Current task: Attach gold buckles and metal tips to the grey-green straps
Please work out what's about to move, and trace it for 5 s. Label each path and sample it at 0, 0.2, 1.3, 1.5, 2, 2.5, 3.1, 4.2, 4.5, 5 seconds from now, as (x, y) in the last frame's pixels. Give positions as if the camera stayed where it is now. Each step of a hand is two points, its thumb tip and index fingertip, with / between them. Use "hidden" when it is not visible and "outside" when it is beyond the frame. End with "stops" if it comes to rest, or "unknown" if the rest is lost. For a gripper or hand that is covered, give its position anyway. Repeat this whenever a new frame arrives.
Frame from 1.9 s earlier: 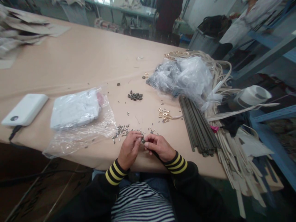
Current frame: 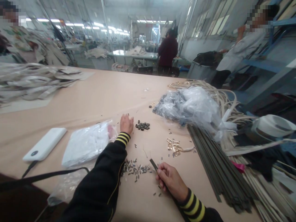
grey-green strap: (170, 193) (163, 183) (175, 195) (175, 197) (159, 170) (159, 177) (176, 166) (181, 179) (178, 179) (178, 180)
gold buckle: hidden hidden hidden hidden hidden hidden hidden (169, 175) (167, 182) (166, 185)
pile of grey-green loops: (143, 126) (143, 126) (150, 142) stops
left hand: (132, 118)/(128, 115) (136, 114)/(132, 111) (142, 146)/(144, 147) (143, 145)/(145, 147) (151, 164)/(149, 165) (158, 177)/(155, 178) (169, 158)/(169, 158) (172, 172)/(171, 180) (169, 179)/(166, 184) (167, 181)/(165, 186)
right hand: (155, 168)/(159, 173) (154, 168)/(158, 173) (158, 168)/(160, 173) (158, 167)/(160, 171) (161, 172)/(162, 175) (160, 180)/(161, 180) (177, 169)/(177, 171) (172, 178)/(173, 180) (169, 179)/(171, 183) (168, 182)/(167, 182)

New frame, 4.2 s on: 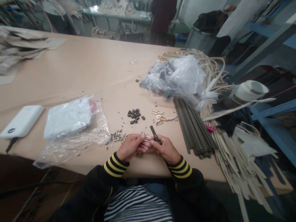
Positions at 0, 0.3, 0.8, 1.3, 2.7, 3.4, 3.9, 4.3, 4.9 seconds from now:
grey-green strap: (158, 141) (156, 141) (154, 142) (157, 144) (149, 153) (139, 152) (137, 147) (137, 147) (141, 153)
gold buckle: (147, 139) (146, 144) (144, 146) (142, 145) (140, 149) (145, 155) (143, 152) (143, 151) (145, 154)
left hand: (149, 135)/(149, 142) (145, 141)/(144, 146) (144, 143)/(143, 147) (141, 144)/(141, 144) (139, 148)/(137, 152) (144, 154)/(143, 155) (140, 148)/(139, 151) (142, 150)/(140, 150) (140, 154)/(145, 152)
right hand: (150, 141)/(151, 143) (148, 142)/(150, 145) (146, 144)/(146, 144) (146, 145)/(146, 143) (149, 155)/(149, 160) (144, 154)/(143, 154) (144, 153)/(144, 153) (142, 151)/(144, 150) (143, 153)/(145, 154)

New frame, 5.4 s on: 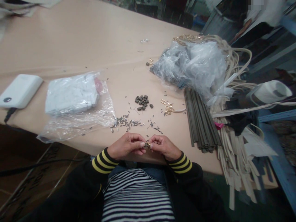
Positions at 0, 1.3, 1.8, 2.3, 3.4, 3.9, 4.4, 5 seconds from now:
grey-green strap: (146, 146) (153, 145) (154, 138) (183, 140) (159, 127) (162, 125) (164, 125) (156, 125)
gold buckle: (148, 144) (144, 142) (146, 137) (145, 129) (141, 128) stops
small grey-green loop: (151, 106) (151, 106) (151, 106) (151, 106) hidden (149, 106) (148, 108) (152, 125)
left hand: (147, 145)/(146, 146) (151, 148)/(144, 141) (148, 139)/(142, 136) (146, 128)/(143, 132) stops
right hand: (147, 146)/(149, 146) (145, 148)/(149, 147) (150, 142)/(150, 141) (149, 131)/(148, 130) (150, 106)/(150, 106) (151, 105)/(151, 110) (150, 108)/(149, 106) (155, 123)/(152, 124)

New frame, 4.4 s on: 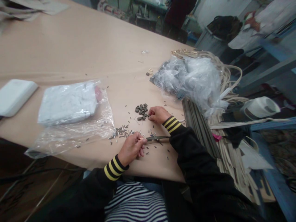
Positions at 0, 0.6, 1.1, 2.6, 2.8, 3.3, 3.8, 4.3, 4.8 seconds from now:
grey-green strap: (166, 138) (159, 139) (175, 139) (176, 143) (170, 144) (167, 154) (155, 149) (171, 133) (187, 146)
gold buckle: (143, 140) (143, 138) (144, 140) (143, 142) (142, 142) (143, 144) (145, 145) (155, 128) (164, 120)
small grey-green loop: (149, 118) (154, 137) (152, 143) hidden hidden hidden hidden hidden hidden
left hand: (147, 140)/(143, 143) (147, 139)/(143, 143) (146, 139)/(143, 145) (147, 142)/(145, 146) (146, 142)/(144, 147) (148, 144)/(145, 149) (147, 145)/(147, 150) (147, 138)/(146, 131) (149, 140)/(148, 138)
right hand: (150, 118)/(149, 116) (157, 136)/(154, 137) (150, 142)/(150, 141) (159, 140)/(154, 136) (168, 137)/(167, 130) (153, 149)/(155, 155) (150, 148)/(153, 154) (165, 133)/(166, 135) (190, 116)/(189, 116)

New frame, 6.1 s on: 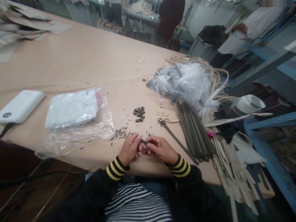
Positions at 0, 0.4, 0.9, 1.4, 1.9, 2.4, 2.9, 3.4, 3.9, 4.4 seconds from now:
grey-green strap: (147, 144) (143, 144) (144, 143) (144, 146) (158, 155) (159, 157) (161, 154) (162, 155) (161, 156) (150, 141)
left hand: (141, 136)/(139, 145) (143, 136)/(141, 144) (144, 147)/(145, 143) (142, 146)/(143, 150) (136, 135)/(137, 135) (141, 137)/(140, 143) (146, 135)/(145, 139) (146, 131)/(146, 129) (147, 130)/(143, 137) (147, 132)/(145, 138)
right hand: (147, 146)/(147, 146) (143, 147)/(144, 148) (144, 145)/(145, 146) (145, 148)/(145, 148) (147, 144)/(148, 145) (145, 145)/(147, 147) (148, 140)/(150, 142) stops

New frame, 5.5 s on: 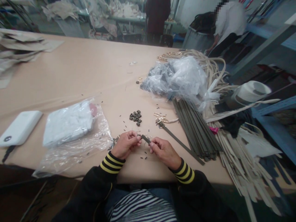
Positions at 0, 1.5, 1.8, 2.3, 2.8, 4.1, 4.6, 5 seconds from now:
grey-green strap: (149, 142) (146, 144) (148, 140) (166, 142) (169, 143) (157, 158) (152, 169) (150, 160)
gold buckle: hidden hidden hidden hidden hidden (146, 163) (140, 162) (143, 164)
left hand: (142, 138)/(138, 138) (147, 140)/(146, 147) (151, 138)/(149, 144) (155, 117)/(156, 121) (158, 115)/(158, 117) (146, 160)/(143, 164) (139, 159)/(137, 164) (144, 161)/(141, 166)
right hand: (150, 144)/(150, 149) (148, 145)/(148, 148) (152, 143)/(151, 145) (161, 137)/(161, 138) (162, 134)/(162, 136) (155, 158)/(154, 158) (151, 166)/(152, 167) (143, 165)/(148, 167)

